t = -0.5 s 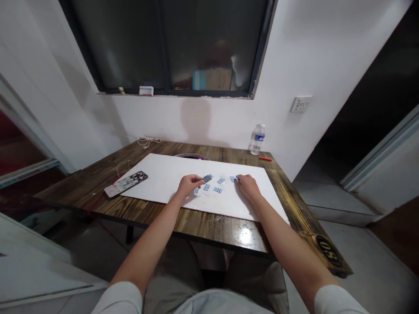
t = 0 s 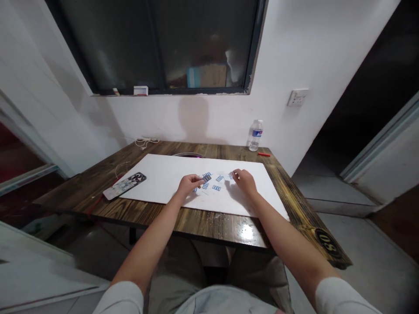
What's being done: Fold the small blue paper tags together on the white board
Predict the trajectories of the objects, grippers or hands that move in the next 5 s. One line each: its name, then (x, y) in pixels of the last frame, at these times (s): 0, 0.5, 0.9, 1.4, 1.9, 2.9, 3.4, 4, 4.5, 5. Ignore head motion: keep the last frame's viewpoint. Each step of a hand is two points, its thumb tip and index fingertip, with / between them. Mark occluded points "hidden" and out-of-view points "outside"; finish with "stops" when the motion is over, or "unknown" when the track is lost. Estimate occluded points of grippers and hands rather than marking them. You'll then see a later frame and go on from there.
stack of blue paper tags: (206, 179) (210, 181) (212, 183) (204, 175) (204, 175) (208, 182) (213, 187) (213, 186) (212, 186) (208, 182)
blue paper tag: (235, 175) (215, 182) hidden hidden hidden hidden hidden hidden hidden hidden
left hand: (207, 182)/(202, 182) (210, 185)/(206, 185) (212, 185)/(209, 186) (203, 176)/(200, 178) (203, 176)/(200, 178) (208, 183)/(205, 184) (211, 191)/(210, 190) (211, 189)/(209, 190) (211, 188)/(209, 189) (208, 183)/(205, 183)
right hand: (234, 174)/(232, 175) (215, 185)/(213, 189) (211, 188)/(210, 192) (216, 189)/(217, 187) (219, 188)/(217, 189) (216, 187)/(214, 187) (216, 188)/(215, 182) (213, 188)/(212, 187) (212, 187)/(215, 190) (236, 178)/(234, 175)

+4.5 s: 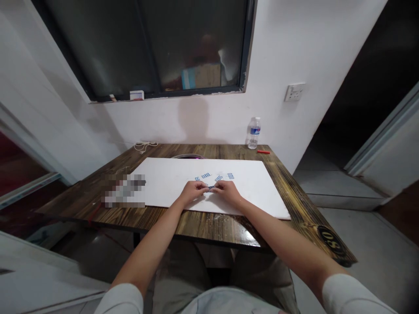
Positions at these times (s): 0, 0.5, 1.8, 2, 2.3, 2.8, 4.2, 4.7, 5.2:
stack of blue paper tags: (211, 188) (207, 184) (204, 180) (203, 180) (206, 182) (210, 182) (203, 176) (207, 181) (210, 180)
blue paper tag: (230, 175) (230, 175) (230, 176) (225, 176) (210, 181) hidden hidden hidden hidden
left hand: (209, 190)/(208, 191) (206, 184)/(204, 185) (203, 181)/(201, 182) (203, 181)/(200, 184) (206, 183)/(202, 186) (210, 187)/(207, 187) (202, 178)/(200, 180) (207, 182)/(204, 185) (209, 183)/(206, 186)
right hand: (211, 188)/(214, 191) (235, 178)/(233, 175) (232, 177)/(230, 178) (226, 178)/(223, 178) (216, 184)/(216, 187) (211, 188)/(210, 190) (216, 189)/(214, 190) (215, 182)/(212, 183) (213, 185)/(211, 189)

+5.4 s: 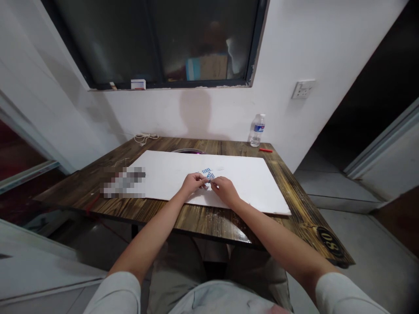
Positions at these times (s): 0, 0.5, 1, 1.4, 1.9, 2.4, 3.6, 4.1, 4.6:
stack of blue paper tags: (210, 177) (206, 174) (196, 168) (193, 168) (192, 168) (195, 169) (185, 164) stops
blue paper tag: (204, 183) (204, 183) (204, 183) (203, 181) (200, 178) (200, 166) hidden hidden hidden
blue paper tag: hidden hidden (191, 187) (191, 187) (191, 187) (191, 187) (191, 187) (190, 187) (194, 171)
left hand: (211, 179)/(207, 182) (208, 176)/(204, 178) (195, 170)/(193, 171) (192, 169)/(190, 171) (192, 169)/(189, 171) (195, 171)/(194, 172) (182, 165)/(182, 167) stops
right hand: (213, 182)/(211, 186) (209, 186)/(202, 178) (209, 182)/(207, 178) (203, 188)/(207, 179) (201, 180)/(202, 178) (201, 168)/(198, 160) (191, 190)/(193, 186) (193, 190)/(194, 186) (192, 171)/(195, 172)

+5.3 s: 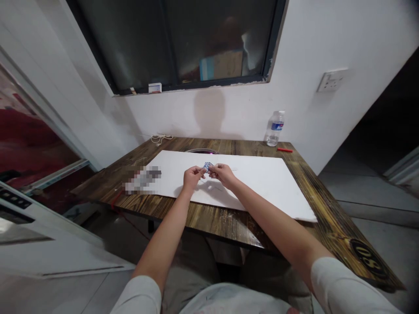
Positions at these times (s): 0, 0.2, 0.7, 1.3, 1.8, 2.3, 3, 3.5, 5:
right hand: (207, 165)/(213, 170) (205, 166)/(210, 170) (215, 176)/(212, 172) (214, 178)/(213, 179) (216, 169)/(212, 170) (209, 173)/(206, 174) (221, 172)/(217, 168) (220, 175)/(220, 176) (213, 173)/(216, 173)

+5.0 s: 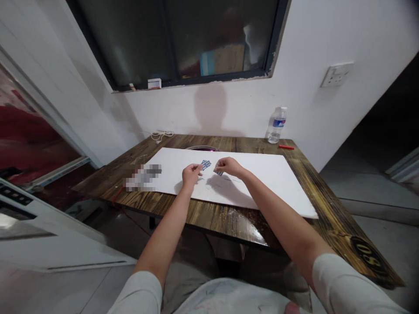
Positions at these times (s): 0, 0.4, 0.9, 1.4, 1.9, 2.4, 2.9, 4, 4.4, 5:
stack of blue paper tags: (205, 165) (206, 165) (208, 164) (204, 163) (204, 164) (196, 161) (202, 161) (208, 163) stops
blue paper tag: (219, 172) (212, 163) hidden hidden hidden hidden hidden hidden hidden hidden
blue paper tag: hidden hidden hidden (230, 168) (232, 166) (232, 161) (214, 157) hidden hidden hidden
left hand: (204, 164)/(202, 167) (204, 164)/(202, 167) (208, 166)/(205, 167) (202, 164)/(201, 165) (202, 164)/(201, 165) (193, 161)/(193, 163) (200, 162)/(198, 164) (209, 166)/(205, 167) stops
right hand: (213, 171)/(216, 171) (211, 162)/(216, 164) (209, 163)/(214, 166) (227, 160)/(226, 160) (235, 168)/(232, 166) (234, 161)/(230, 161) (213, 156)/(217, 158) (206, 168)/(211, 167) (225, 174)/(226, 170) (236, 183)/(237, 179)

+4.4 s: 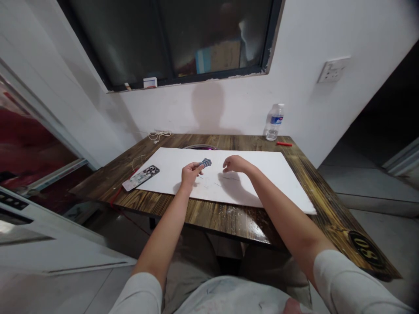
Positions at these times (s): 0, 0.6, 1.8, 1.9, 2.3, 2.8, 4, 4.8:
right hand: (223, 173)/(224, 169) (235, 182)/(235, 178) (208, 165)/(206, 167) (206, 166)/(205, 168) (208, 168)/(207, 170) (232, 174)/(228, 169) (239, 179)/(233, 176) (235, 175)/(232, 172)

